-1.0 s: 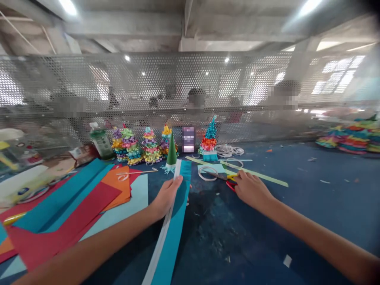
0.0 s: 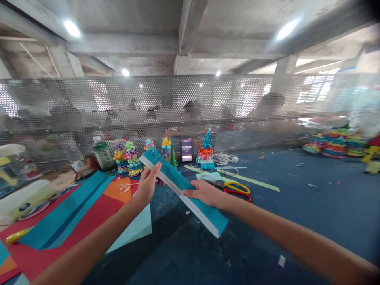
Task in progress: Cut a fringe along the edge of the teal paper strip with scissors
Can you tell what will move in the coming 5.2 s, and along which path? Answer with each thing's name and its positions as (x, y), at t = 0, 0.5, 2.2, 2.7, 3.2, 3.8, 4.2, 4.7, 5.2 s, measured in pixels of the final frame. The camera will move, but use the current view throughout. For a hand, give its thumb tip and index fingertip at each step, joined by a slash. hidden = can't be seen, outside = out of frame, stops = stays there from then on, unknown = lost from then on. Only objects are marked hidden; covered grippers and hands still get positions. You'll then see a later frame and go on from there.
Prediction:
teal paper strip with white edge: (183, 190) (201, 224) (201, 222) (202, 225) (202, 228) (190, 221) (184, 221) (175, 216) (172, 212)
scissors with red and yellow handles: (230, 188) (230, 188) (232, 189) (242, 180) (213, 197) (219, 198) (230, 196) (229, 211) (230, 213)
left hand: (164, 163)/(164, 164) (197, 191)/(190, 207) (205, 201)/(201, 214) (207, 201)/(201, 209) (208, 202)/(203, 208) (208, 204)/(205, 212) (196, 192)/(197, 198) (193, 191)/(191, 196) (192, 190)/(189, 196)
right hand: (180, 195)/(178, 191) (203, 212)/(203, 215) (230, 188)/(228, 184) (230, 182)/(228, 180) (199, 202)/(198, 205) (203, 200)/(207, 207) (218, 202)/(226, 200) (219, 225)/(231, 222) (217, 225)/(231, 224)

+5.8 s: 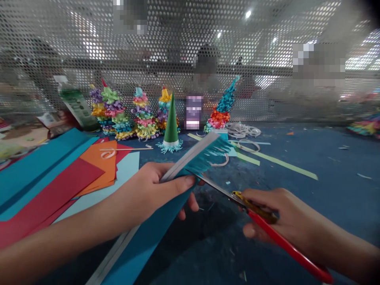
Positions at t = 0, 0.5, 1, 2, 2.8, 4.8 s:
left hand: (197, 181)/(194, 192) (197, 179)/(191, 193) (200, 185)/(196, 192) (194, 181)/(194, 195) (194, 177)/(194, 193) (190, 178)/(188, 191)
right hand: (230, 228)/(251, 224) (228, 233)/(253, 229) (229, 237)/(256, 231) (226, 234)/(257, 229) (236, 235)/(253, 230) (239, 229)/(254, 227)

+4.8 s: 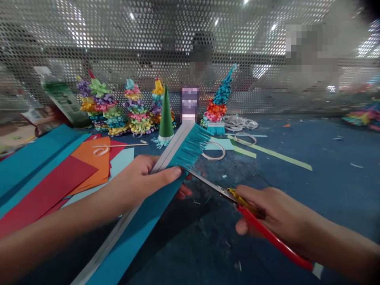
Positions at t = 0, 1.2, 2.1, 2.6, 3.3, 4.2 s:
teal paper strip with white edge: (151, 204) (146, 204) (145, 205) (145, 203) (147, 198) (146, 198)
left hand: (184, 173)/(183, 186) (186, 176)/(188, 190) (192, 178)/(185, 192) (184, 171)/(178, 180) (184, 167)/(177, 175) (185, 169)/(179, 181)
right hand: (235, 221)/(249, 220) (228, 236)/(252, 227) (222, 230)/(243, 226) (222, 231)/(244, 232) (222, 231)/(244, 226) (233, 221)/(246, 222)

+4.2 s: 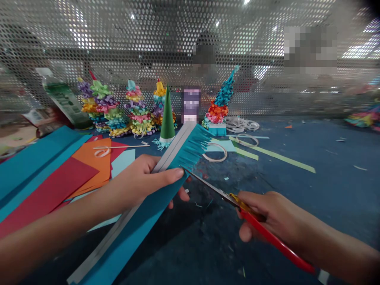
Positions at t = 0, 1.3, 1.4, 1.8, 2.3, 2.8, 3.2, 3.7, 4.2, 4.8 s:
teal paper strip with white edge: (148, 202) (153, 207) (154, 206) (149, 207) (150, 205) (151, 204) (151, 203) (153, 208) (151, 207) (154, 208)
scissors with red and yellow handles: (243, 210) (246, 211) (247, 211) (250, 215) (250, 213) (249, 211) (248, 211) (250, 213) (248, 216) (251, 216)
left hand: (188, 172)/(182, 185) (196, 182)/(195, 196) (196, 185)/(195, 198) (192, 179)/(185, 197) (191, 175)/(183, 183) (191, 177)/(181, 191) (193, 177)/(185, 183) (197, 185)/(188, 196) (198, 187)/(189, 195) (204, 191)/(195, 203)
right hand: (237, 225)/(250, 226) (238, 223)/(245, 226) (241, 226)/(248, 228) (239, 247)/(256, 233) (236, 239)/(255, 228) (246, 231)/(249, 227) (248, 229)/(251, 226) (239, 235)/(253, 233) (239, 238)/(253, 234) (243, 227)/(249, 233)

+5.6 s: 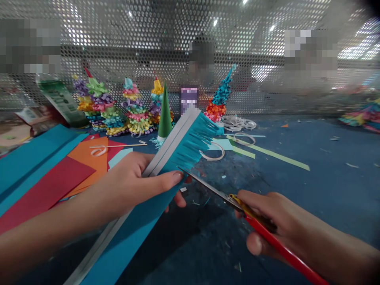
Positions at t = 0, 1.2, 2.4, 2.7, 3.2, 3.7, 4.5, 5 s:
scissors with red and yellow handles: (249, 215) (250, 217) (242, 218) (240, 216) (240, 219) (239, 213) stops
left hand: (185, 180)/(181, 184) (186, 182)/(180, 195) (186, 183)/(184, 206) (184, 184)/(185, 209) (184, 185)/(182, 204) (183, 177)/(180, 192) (176, 171)/(169, 194) (179, 173)/(172, 197)
right hand: (234, 244)/(254, 236) (231, 239)/(254, 236) (229, 229)/(237, 237) (236, 228)/(245, 238) (234, 231)/(239, 239) (228, 230)/(239, 226) (218, 238)/(240, 239) (223, 239)/(235, 234)

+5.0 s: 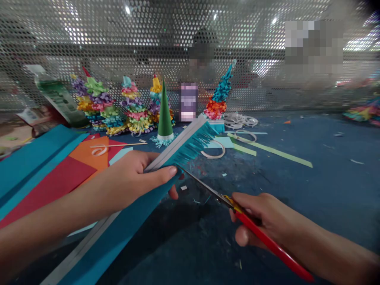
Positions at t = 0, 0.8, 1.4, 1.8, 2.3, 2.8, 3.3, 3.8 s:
teal paper strip with white edge: (138, 201) (140, 201) (143, 200) (140, 193) (137, 200) (138, 195) (135, 200) (133, 201)
scissors with red and yellow handles: (239, 211) (238, 214) (240, 214) (246, 213) (242, 214) (242, 215) (241, 219) (241, 218)
left hand: (178, 172)/(172, 195) (186, 177)/(175, 207) (190, 182)/(190, 197) (178, 172)/(169, 198) (178, 178)/(171, 205) (180, 168)/(171, 183) (180, 182)/(179, 187) (181, 181)/(176, 187)
right hand: (223, 237)/(236, 232) (232, 230)/(237, 230) (236, 230)/(240, 229) (225, 231)/(243, 230) (223, 238)/(234, 230) (224, 239)/(234, 231) (227, 234)/(236, 245) (229, 234)/(241, 245)

